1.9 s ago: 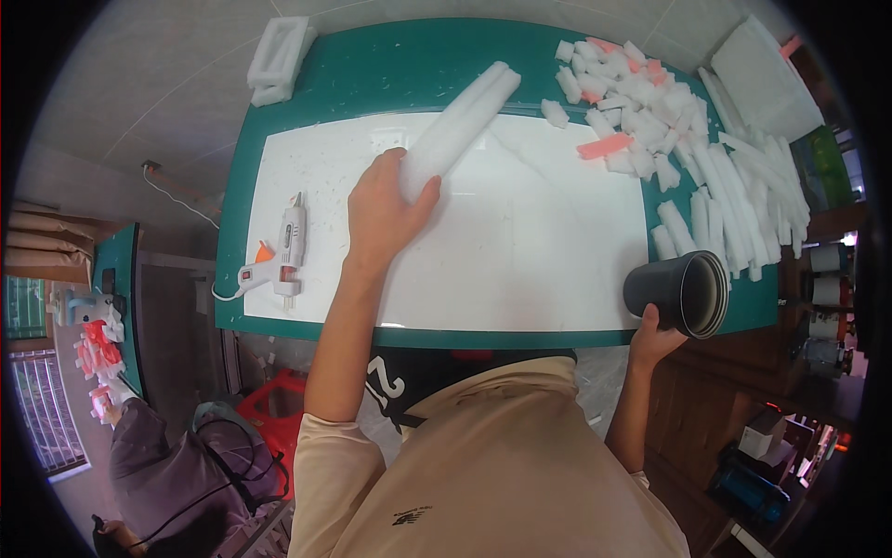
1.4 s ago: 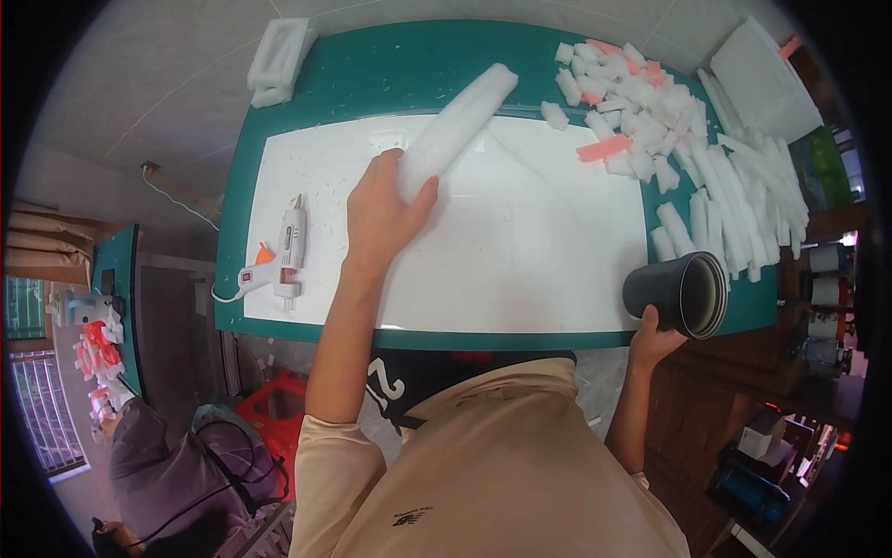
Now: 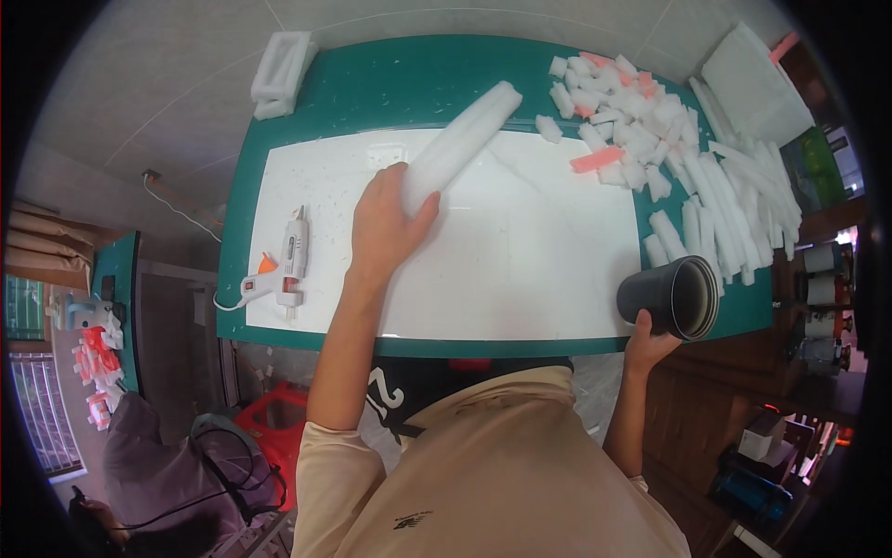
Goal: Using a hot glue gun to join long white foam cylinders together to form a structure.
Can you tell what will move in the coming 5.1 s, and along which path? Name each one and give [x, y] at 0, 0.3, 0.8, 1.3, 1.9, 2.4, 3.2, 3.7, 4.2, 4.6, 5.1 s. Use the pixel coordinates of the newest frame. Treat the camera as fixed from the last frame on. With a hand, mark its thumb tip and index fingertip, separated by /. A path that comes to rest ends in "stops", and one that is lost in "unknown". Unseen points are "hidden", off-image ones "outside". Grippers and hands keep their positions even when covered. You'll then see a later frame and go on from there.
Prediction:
black metal tumbler: [669, 297] [668, 295] [666, 297] [667, 297] [671, 368] outside hidden hidden hidden hidden hidden
right hand: [642, 307]/[679, 295] [643, 306]/[677, 294] [642, 307]/[677, 294] [640, 310]/[681, 295] [703, 279]/[680, 234] unknown

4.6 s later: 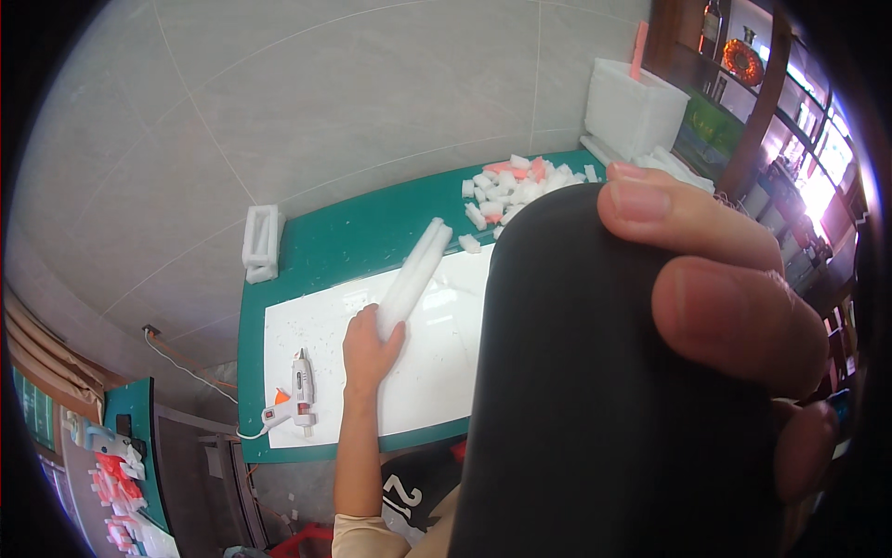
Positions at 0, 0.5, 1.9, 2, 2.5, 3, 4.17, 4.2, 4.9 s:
pair of long white foam strips: [413, 276] [412, 276] [413, 277] [415, 277] [371, 232] [315, 240] [367, 239] [368, 239] [390, 244]
black metal tumbler: [616, 384] [629, 384] [594, 296] [593, 304] [585, 316] stops
left hand: [400, 326]/[374, 306] [400, 327]/[375, 308] [401, 328]/[376, 307] [401, 329]/[377, 307] [370, 312]/[336, 296] [377, 314]/[340, 311] [375, 317]/[339, 298] [375, 317]/[340, 298] [383, 321]/[357, 299]
right hand: [794, 364]/[619, 230] [834, 365]/[675, 236] [577, 328]/[596, 291] [576, 334]/[595, 300] [562, 347]/[580, 317] stops

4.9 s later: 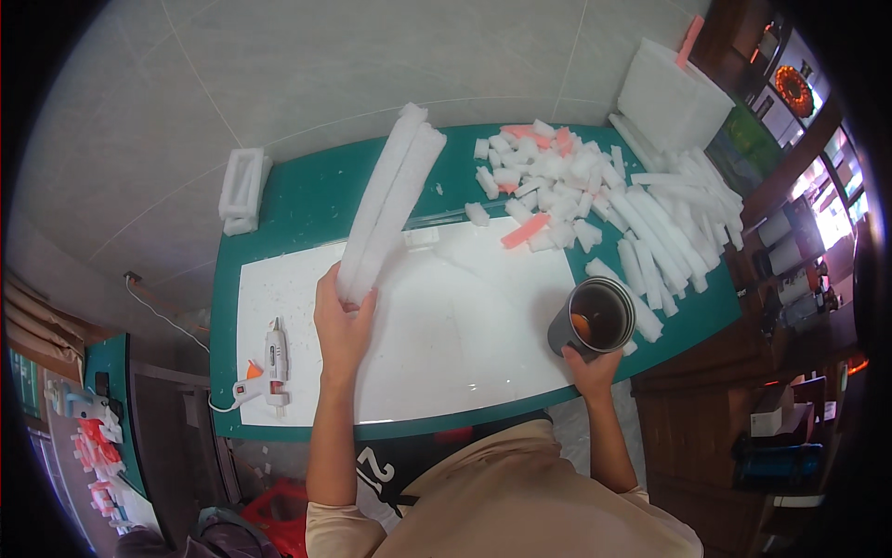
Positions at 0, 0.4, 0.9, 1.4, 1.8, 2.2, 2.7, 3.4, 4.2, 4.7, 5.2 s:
pair of long white foam strips: [386, 204] [317, 198] [377, 214] [382, 215] [388, 214] [385, 215] [371, 207] [370, 205] [380, 216] stops
left hand: [370, 292]/[342, 264] [366, 288]/[331, 269] [384, 300]/[355, 274] [376, 296]/[340, 267] [379, 298]/[335, 260] [377, 297]/[319, 256] [369, 292]/[331, 264] [367, 291]/[332, 263] [371, 292]/[336, 262] stops

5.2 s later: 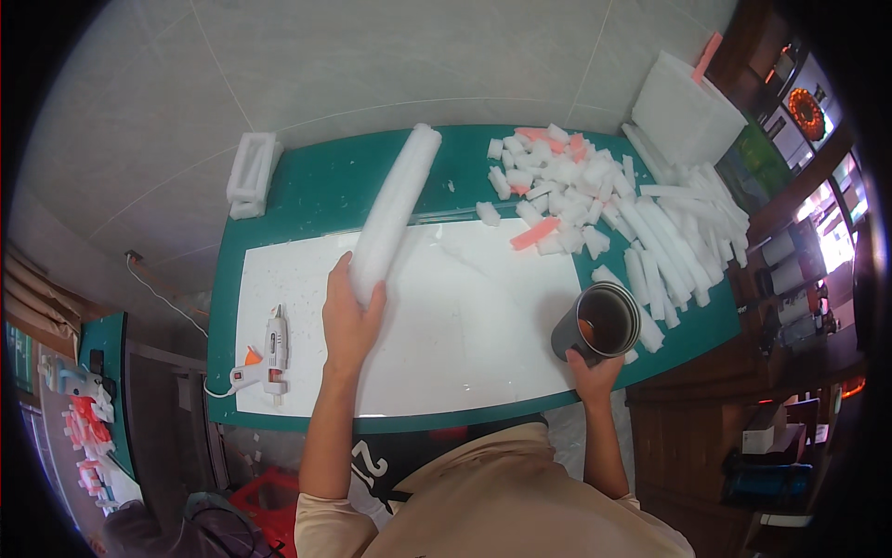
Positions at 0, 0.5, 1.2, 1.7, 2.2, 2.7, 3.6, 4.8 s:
black metal tumbler: [596, 324] [596, 324] [597, 323] [597, 323] [596, 324] [595, 323] [628, 346] [790, 483]
right hand: [564, 351]/[590, 325] [563, 351]/[589, 323] [564, 351]/[590, 324] [565, 349]/[588, 324] [565, 350]/[587, 325] [564, 349]/[588, 323] [622, 322]/[650, 275] unknown

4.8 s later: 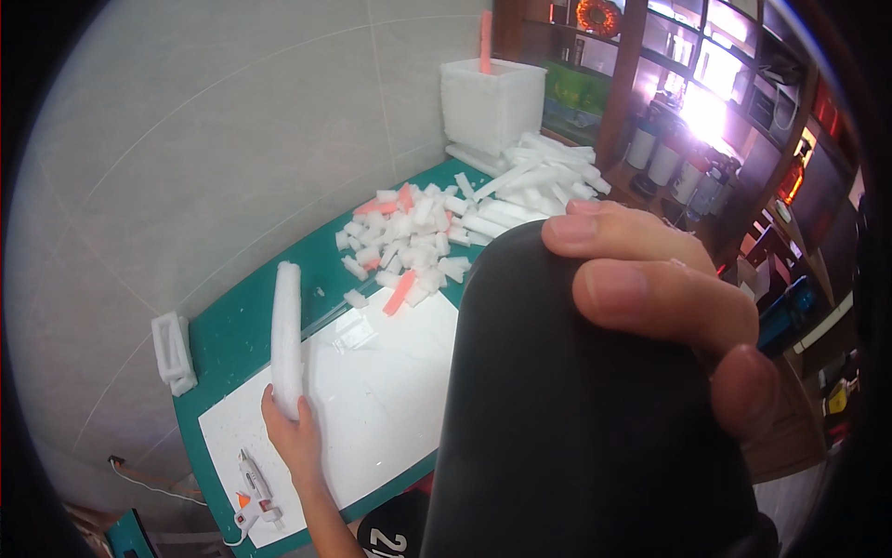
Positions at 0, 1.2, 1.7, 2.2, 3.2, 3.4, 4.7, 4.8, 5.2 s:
black metal tumbler: [585, 405] hidden hidden [580, 424] [515, 324] [511, 331] [507, 339] [508, 339] [493, 344]

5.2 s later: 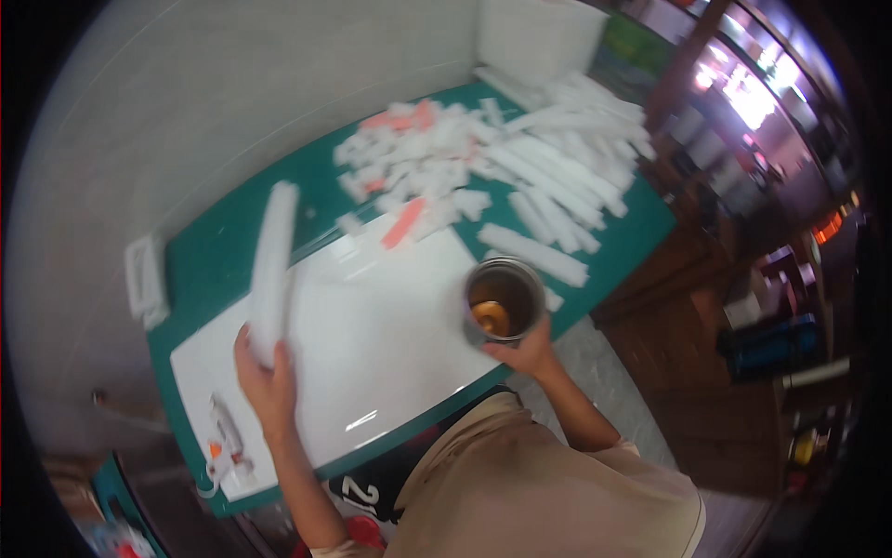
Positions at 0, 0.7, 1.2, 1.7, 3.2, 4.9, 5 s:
pair of long white foam strips: [270, 271] [273, 274] [266, 280] [273, 275] [259, 275] [283, 268] [318, 290]
black metal tumbler: [503, 300] [489, 303] [483, 304] [503, 302] [755, 221] hidden hidden
left hand: [276, 347]/[247, 329] [275, 346]/[244, 326] [269, 352]/[239, 332] [279, 347]/[247, 326] [261, 348]/[233, 329] [278, 348]/[246, 322] [283, 370]/[254, 331]
right hand: [480, 346]/[500, 292] [473, 348]/[496, 286] [469, 352]/[493, 283] [482, 346]/[499, 292] [744, 212]/[767, 238] [708, 239]/[721, 232] [664, 252]/[677, 234]

